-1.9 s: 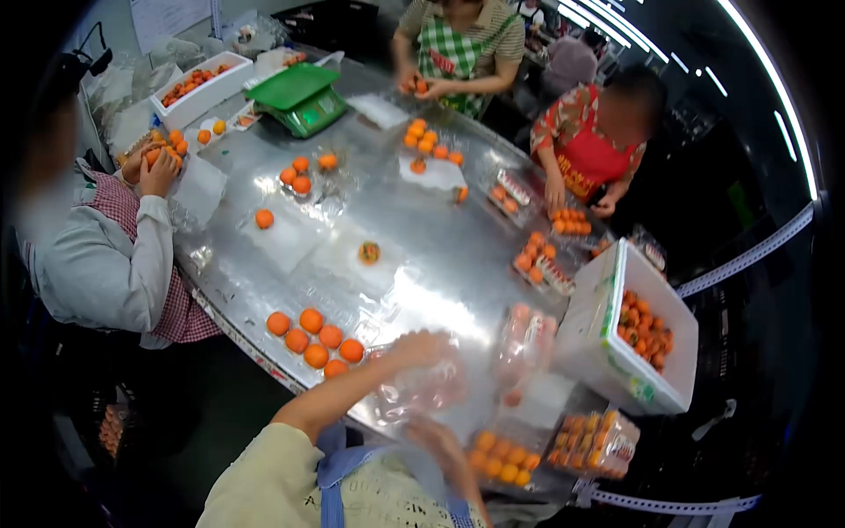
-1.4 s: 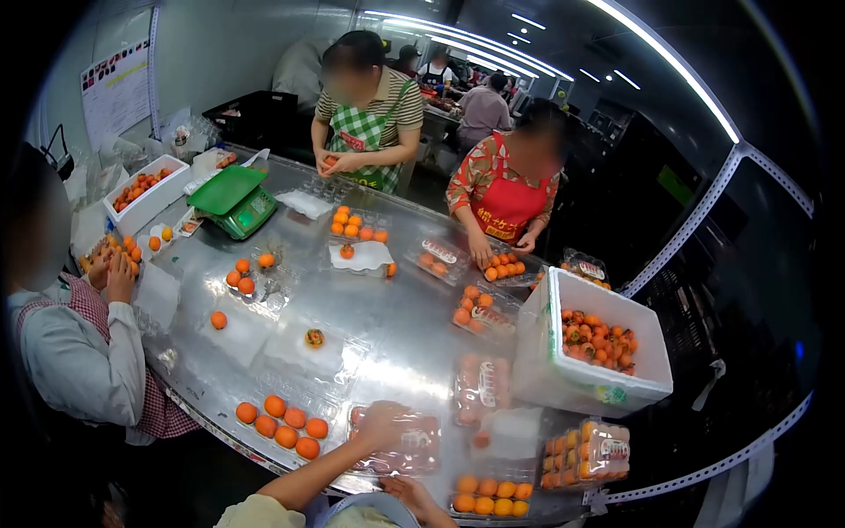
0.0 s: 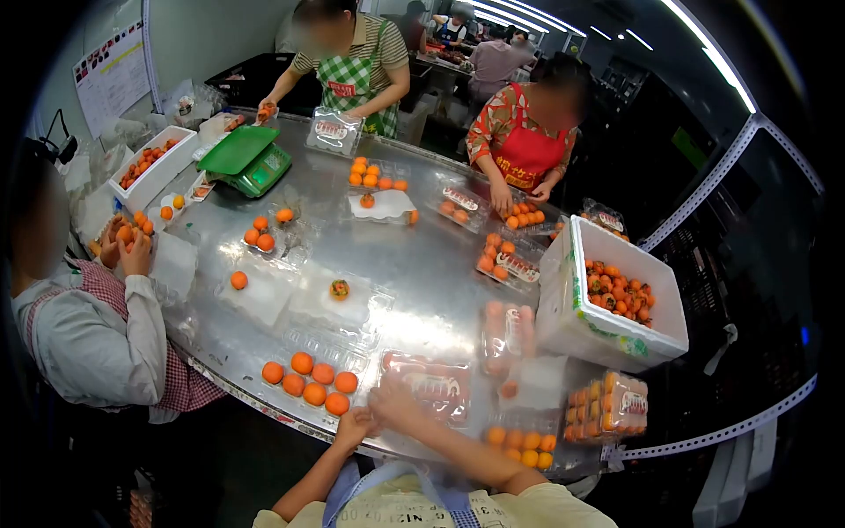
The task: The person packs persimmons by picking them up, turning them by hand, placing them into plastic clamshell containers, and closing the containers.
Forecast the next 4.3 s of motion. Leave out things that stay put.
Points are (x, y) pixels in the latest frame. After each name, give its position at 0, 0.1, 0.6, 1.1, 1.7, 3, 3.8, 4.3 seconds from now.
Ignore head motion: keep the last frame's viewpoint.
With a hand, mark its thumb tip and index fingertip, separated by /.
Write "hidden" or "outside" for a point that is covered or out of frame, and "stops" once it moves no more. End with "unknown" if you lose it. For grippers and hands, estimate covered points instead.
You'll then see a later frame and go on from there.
right hand: (378, 412)/(379, 403) (377, 413)/(378, 403) (379, 412)/(376, 402) (382, 412)/(374, 399) (372, 415)/(370, 405) (365, 411)/(367, 406) (372, 411)/(372, 403) (431, 358)/(419, 345)

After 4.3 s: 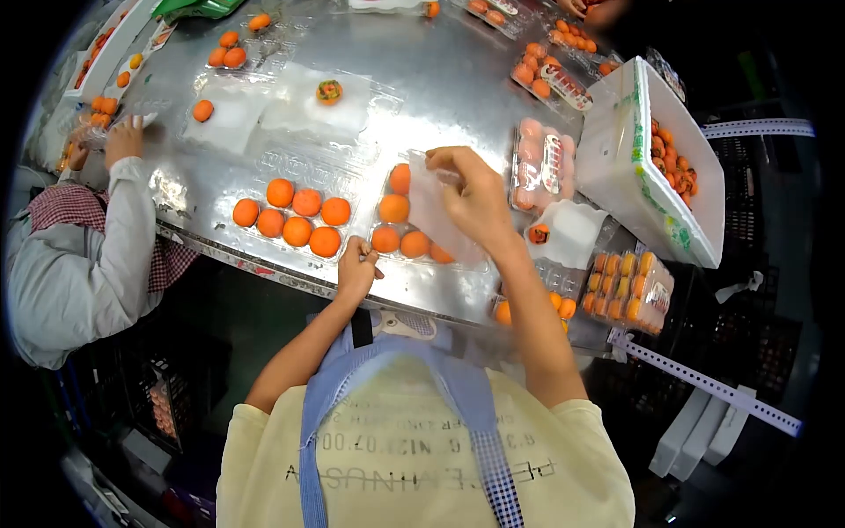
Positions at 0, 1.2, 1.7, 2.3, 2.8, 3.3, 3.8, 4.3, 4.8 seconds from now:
clear plastic clamshell container of persimmons: (425, 211) (436, 210) (443, 211) (439, 215) (445, 224) (446, 205) (444, 197) (439, 205) (440, 207)
white foam liner sheet: (438, 211) (431, 220) (435, 218) (439, 214) (463, 194) (459, 162) (463, 145) (457, 149) (453, 152)
left hand: (374, 253)/(367, 252) (407, 246)/(408, 233) (452, 257)/(470, 231) (460, 230)/(469, 216) (480, 200)/(490, 192) (506, 144)/(493, 128) (458, 116)/(462, 97) (425, 160)/(433, 144) (430, 161)/(436, 145)
right hand: (452, 187)/(436, 165) (446, 256)/(454, 224) (460, 243)/(465, 227) (482, 269)/(489, 257) (475, 271)/(476, 264) (492, 269)/(491, 258) (480, 176)/(473, 157) (479, 179)/(471, 164) (510, 244)/(509, 234)

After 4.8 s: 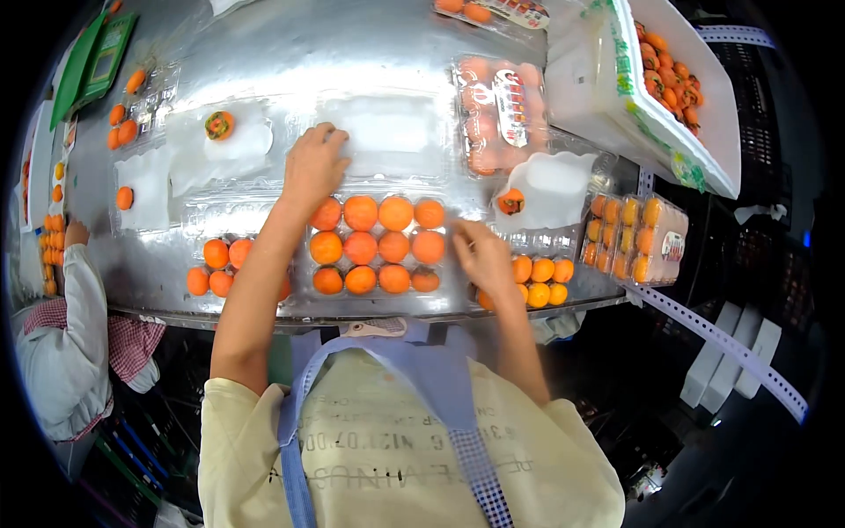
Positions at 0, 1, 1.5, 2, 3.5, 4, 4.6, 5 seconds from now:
large orange persimmon: (395, 213) (395, 213) (390, 213) (405, 190) (378, 150) stops
small dark orange persimmon: (425, 280) (425, 280) (425, 280) (425, 280) (424, 286) (725, 144) hidden hidden
left hand: (347, 159)/(347, 138) (340, 163)/(338, 139) (340, 161)/(338, 139) (340, 160)/(339, 139) (306, 290)/(308, 281) (306, 299)/(307, 289) (313, 301)/(313, 291) (308, 296)/(309, 288)
right hand: (469, 232)/(465, 220) (444, 236)/(447, 220) (389, 234)/(390, 198) (399, 196)/(401, 180) (426, 295)/(429, 272) (716, 167)/(702, 143) (434, 234)/(442, 210) (427, 226)/(432, 200)

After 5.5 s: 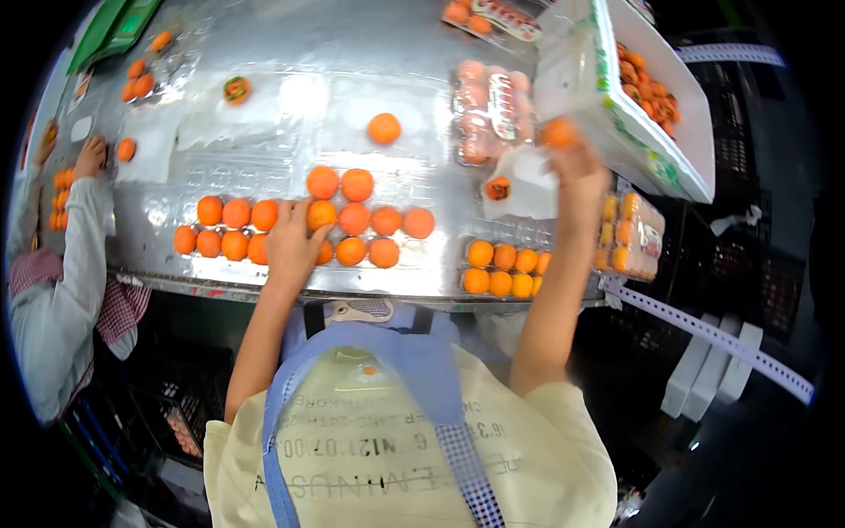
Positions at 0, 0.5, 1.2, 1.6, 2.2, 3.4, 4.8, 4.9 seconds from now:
yellow-orange persimmon: (322, 215) (324, 228) (360, 240) (366, 239) (351, 250) (347, 254) (554, 237) (551, 236)
left hand: (328, 226)/(311, 198) (326, 243)/(307, 210) (309, 239)/(340, 231) (321, 242)/(343, 234) (331, 246)/(347, 232) (325, 247)/(351, 236) (436, 284)/(434, 276) (436, 287)/(432, 278)
right hand: (559, 147)/(559, 134) (436, 200)/(437, 178) (367, 250)/(356, 227) (388, 235)/(357, 237) (350, 280)/(356, 224) (370, 254)/(361, 234) (558, 250)/(563, 231) (556, 249)/(560, 229)

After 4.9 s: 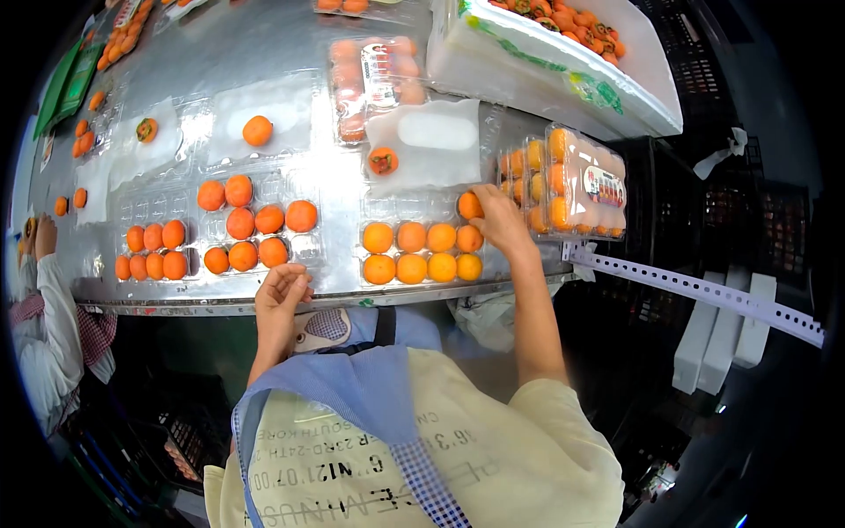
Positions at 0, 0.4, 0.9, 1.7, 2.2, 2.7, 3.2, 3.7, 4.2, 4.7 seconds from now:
reddish-orange persimmon: (301, 215) (301, 215) (301, 215) (301, 215) (300, 215) (304, 218) (222, 233) (186, 246) (180, 238) (180, 242)
left hand: (305, 278)/(304, 270) (310, 285)/(309, 277) (318, 289)/(317, 280) (207, 294)/(205, 286) (163, 274)/(167, 265) (168, 241)/(172, 234) (171, 237)/(192, 221) (150, 259)/(163, 227) (158, 259)/(140, 224) (132, 238)/(168, 223)
right hand: (476, 218)/(476, 193) (475, 219)/(473, 192) (482, 219)/(477, 194) (337, 254)/(329, 241) (287, 233)/(291, 202) (292, 233)/(294, 198) (195, 259)/(201, 203) (172, 265)/(165, 216) (158, 260)/(168, 214) (162, 268)/(151, 218)

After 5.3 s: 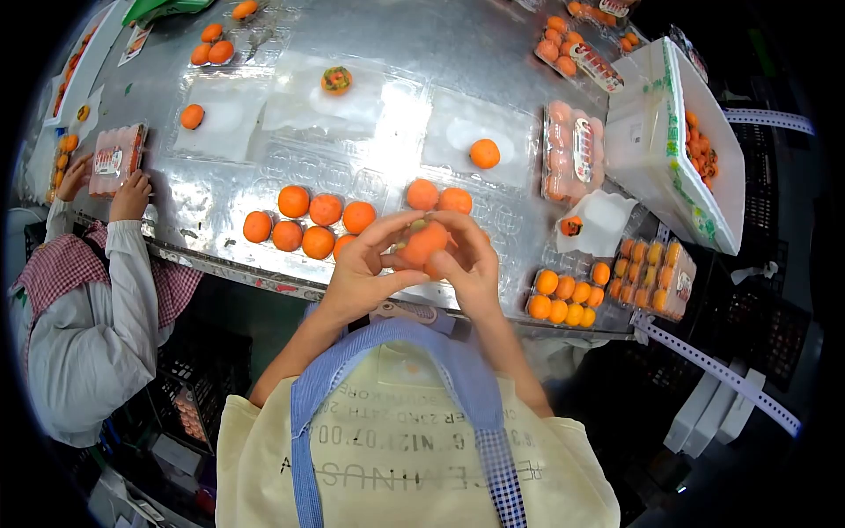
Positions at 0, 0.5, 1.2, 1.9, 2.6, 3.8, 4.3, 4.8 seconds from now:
left hand: (422, 274)/(422, 217) (421, 264)/(417, 216) (386, 229)/(413, 232) (420, 270)/(412, 217) (425, 278)/(410, 211) (414, 269)/(417, 242) (419, 276)/(405, 218) (417, 283)/(409, 222)
right hand: (429, 256)/(434, 216) (431, 245)/(429, 220) (413, 265)/(432, 216) (431, 268)/(432, 214) (420, 270)/(436, 220) (431, 256)/(428, 215) (418, 274)/(446, 212) (420, 281)/(447, 221)

